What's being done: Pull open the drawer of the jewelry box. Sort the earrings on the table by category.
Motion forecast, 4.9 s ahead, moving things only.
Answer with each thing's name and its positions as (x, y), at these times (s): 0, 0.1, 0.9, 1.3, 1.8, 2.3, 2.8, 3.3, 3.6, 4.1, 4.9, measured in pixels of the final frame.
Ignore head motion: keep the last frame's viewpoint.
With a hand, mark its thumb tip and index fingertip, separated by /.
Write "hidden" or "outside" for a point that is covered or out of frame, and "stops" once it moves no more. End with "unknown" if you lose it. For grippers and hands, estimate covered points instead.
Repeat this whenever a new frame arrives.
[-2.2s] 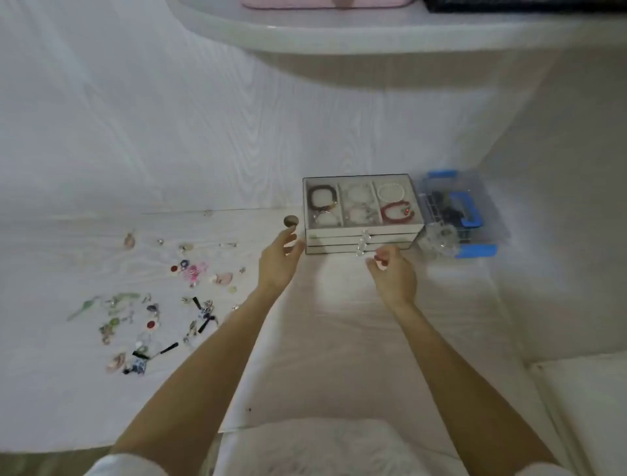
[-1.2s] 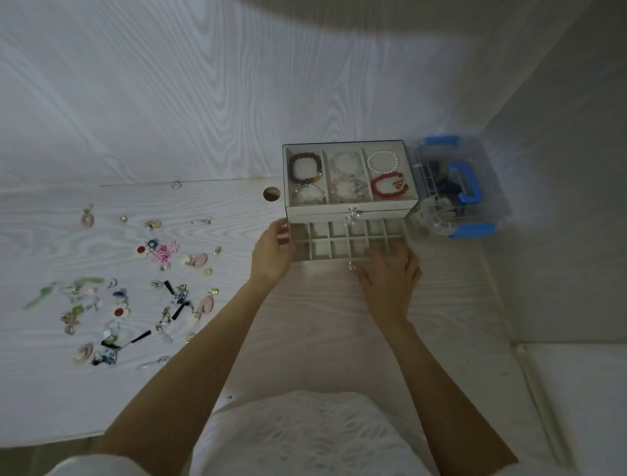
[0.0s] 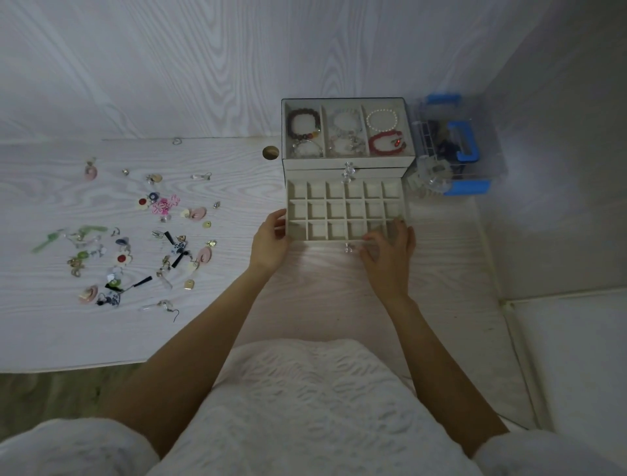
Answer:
pale pink oval earring: (204, 255) (204, 255) (204, 256) (229, 255) (242, 253) (267, 261) (272, 253) (259, 244) (270, 253) stops
pale pink oval earring: (197, 213) (197, 213) (197, 213) (196, 213) (195, 222) (251, 257) (258, 252) stops
bright pink flower earring: (170, 203) (170, 203) (170, 203) (170, 203) (170, 203) (170, 203) (170, 203) (170, 203) (170, 203) (183, 206) (223, 194)
left hand: (299, 227)/(286, 211) (299, 229)/(286, 213) (152, 262)/(149, 247) (188, 217)/(190, 203) (190, 221)/(187, 219) (247, 267)/(239, 247) (254, 256)/(252, 238) (216, 250)/(224, 241) (132, 216)/(136, 208) (151, 210)/(157, 210) (161, 208)/(162, 204)
right hand: (360, 248)/(363, 239) (360, 248)/(364, 240) (212, 262)/(200, 254) (222, 258)/(227, 254) (231, 255)/(233, 249) (258, 259)/(257, 241) (266, 259)/(263, 245) (241, 240)/(237, 233) (180, 207)/(171, 199) (183, 203)/(181, 192) (222, 191)/(221, 194)

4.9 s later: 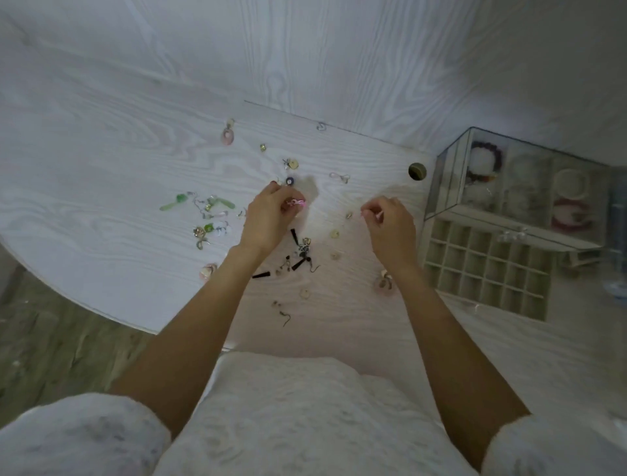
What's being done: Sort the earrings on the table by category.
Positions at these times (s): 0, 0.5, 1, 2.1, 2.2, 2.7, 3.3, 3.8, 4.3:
bright pink flower earring: (364, 210) (391, 239) (393, 244) hidden hidden (392, 244) stops
bright pink flower earring: (297, 203) (378, 241) (386, 245) hidden hidden (387, 252) stops
red and white flower earring with blue bead: (287, 182) (287, 182) (287, 182) (273, 190) (277, 192) (322, 235) (390, 322) stops
red and white flower earring with blue bead: (246, 241) (246, 241) (246, 241) (245, 242) (245, 242) (288, 250) (368, 317) (369, 319) (378, 321)
left hand: (299, 206)/(300, 202) (370, 246)/(373, 229) (385, 249)/(386, 239) (247, 245)/(239, 231) (247, 242)/(240, 231) (296, 248)/(298, 245) (363, 322)/(371, 296) (359, 324)/(365, 302) (366, 336)/(365, 313)
right hand: (367, 209)/(363, 211) (400, 242)/(396, 228) (397, 250)/(394, 237) (282, 190)/(270, 179) (278, 193)/(273, 178) (315, 241)/(318, 221) (388, 324)/(393, 305) (388, 337)/(394, 308) (387, 332)/(388, 308)

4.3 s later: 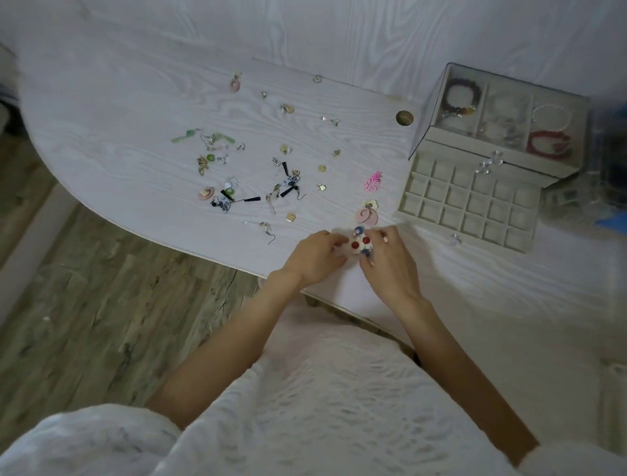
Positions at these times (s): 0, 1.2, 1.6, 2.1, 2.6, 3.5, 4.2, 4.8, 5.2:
black ribbon earring: (291, 181) (297, 195) (298, 193) (300, 184) (301, 191) (364, 268) (352, 272) (348, 277) (348, 277)
black ribbon earring: (225, 202) (233, 209) (238, 213) (234, 216) (225, 219) (334, 269) (339, 272) stops
left hand: (343, 254)/(346, 238) (236, 225)/(234, 218) (246, 219)/(235, 210) (236, 221)/(229, 217) (222, 208)/(225, 204) (320, 279)/(340, 248) (335, 278)/(342, 256) (265, 241)/(268, 227) (273, 239)/(259, 221)
right hand: (363, 251)/(366, 231) (297, 203)/(293, 190) (296, 197)/(296, 182) (295, 184)/(299, 181) (293, 191)/(290, 186) (358, 277)/(361, 251) (347, 280)/(352, 261) (317, 229)/(310, 219) (270, 207)/(268, 196)

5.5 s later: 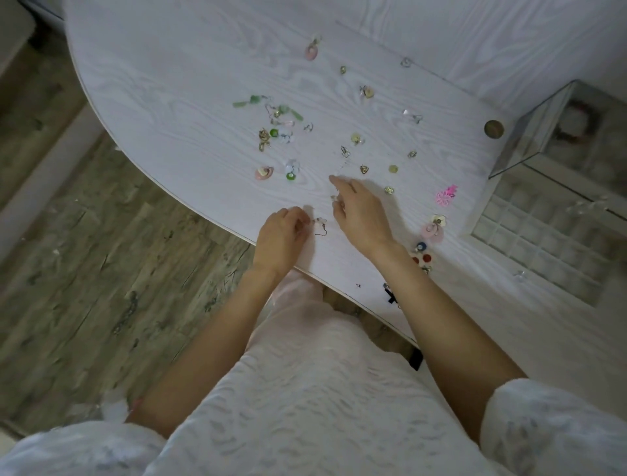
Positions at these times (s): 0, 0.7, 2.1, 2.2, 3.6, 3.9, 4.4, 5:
white dangling hook earring: (317, 224) (346, 242) (465, 271) (465, 272) hidden hidden hidden hidden
white dangling hook earring: (335, 198) (388, 246) (472, 276) (471, 279) hidden hidden hidden hidden
square gold stud earring: (351, 217) (351, 217) (351, 217) (351, 217) (346, 213) (342, 211) (336, 206) (328, 201)
left hand: (303, 228)/(304, 223) (340, 245)/(341, 238) (453, 271)/(466, 260) (453, 269)/(467, 258) (347, 216)/(350, 214) (331, 205)/(335, 204) (340, 157)/(340, 142) (349, 141)/(347, 140)
right hand: (339, 200)/(334, 176) (385, 241)/(388, 236) (470, 292)/(479, 264) (472, 293)/(480, 265) (385, 169)/(383, 167) (370, 150)/(363, 135) (404, 166)/(398, 155) (387, 154)/(387, 153)

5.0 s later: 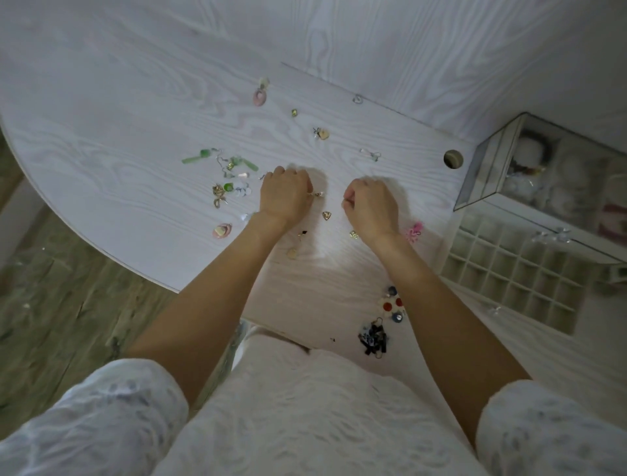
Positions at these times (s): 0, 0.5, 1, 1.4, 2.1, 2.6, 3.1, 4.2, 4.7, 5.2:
round yellow-green stud earring: (348, 202) (352, 207) (377, 264) (378, 276) (376, 268) stops
round yellow-green stud earring: (312, 191) (318, 196) (369, 269) (372, 279) stops
square gold stud earring: (292, 253) (292, 253) (292, 253) (292, 253) (292, 253) (292, 253) (292, 253) (301, 259) (341, 288) (351, 291)
square gold stud earring: (323, 134) (323, 134) (323, 134) (323, 134) (323, 134) (312, 138) (325, 202) (329, 229) (354, 290) (358, 290)
left hand: (308, 188)/(306, 185) (317, 198)/(314, 193) (367, 275)/(368, 271) (367, 280)/(369, 274) (287, 225)/(293, 219) (300, 160)/(298, 137) (274, 237)/(265, 215) (299, 263)/(304, 259) (336, 290)/(336, 276) (344, 294)/(349, 286)
right hand: (349, 197)/(349, 195) (356, 210)/(354, 204) (382, 272)/(381, 260) (377, 279)/(377, 264) (362, 211)/(354, 198) (317, 141)/(311, 138) (326, 204)/(318, 196) (328, 228)/(328, 224) (367, 287)/(363, 275) (353, 297)/(355, 284)

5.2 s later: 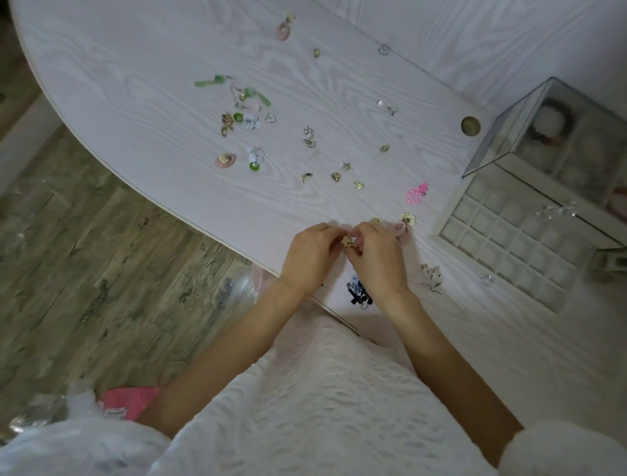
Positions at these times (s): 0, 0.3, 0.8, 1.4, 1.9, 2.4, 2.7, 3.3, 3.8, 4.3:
small silver earring: (309, 133) (309, 133) (306, 130) (316, 120) (316, 232) (312, 256) (311, 256) (325, 266) stops
small silver earring: (346, 166) (346, 166) (346, 166) (349, 147) (339, 234) (336, 255) (332, 256) (332, 266) stops
left hand: (339, 241)/(345, 235) (329, 232)/(333, 226) (303, 142)/(304, 123) (314, 125)/(314, 118) (317, 238)/(326, 226) (312, 265)/(321, 241) (307, 264)/(307, 244) (317, 269)/(324, 262) (283, 234)/(287, 227) (251, 160)/(245, 149)
right hand: (348, 246)/(351, 234) (358, 235)/(359, 219) (353, 147)/(334, 131) (353, 149)/(350, 146) (340, 234)/(340, 232) (343, 252)/(341, 240) (341, 261)/(330, 238) (332, 271)/(332, 251) (330, 231)/(323, 222) (277, 122)/(263, 113)

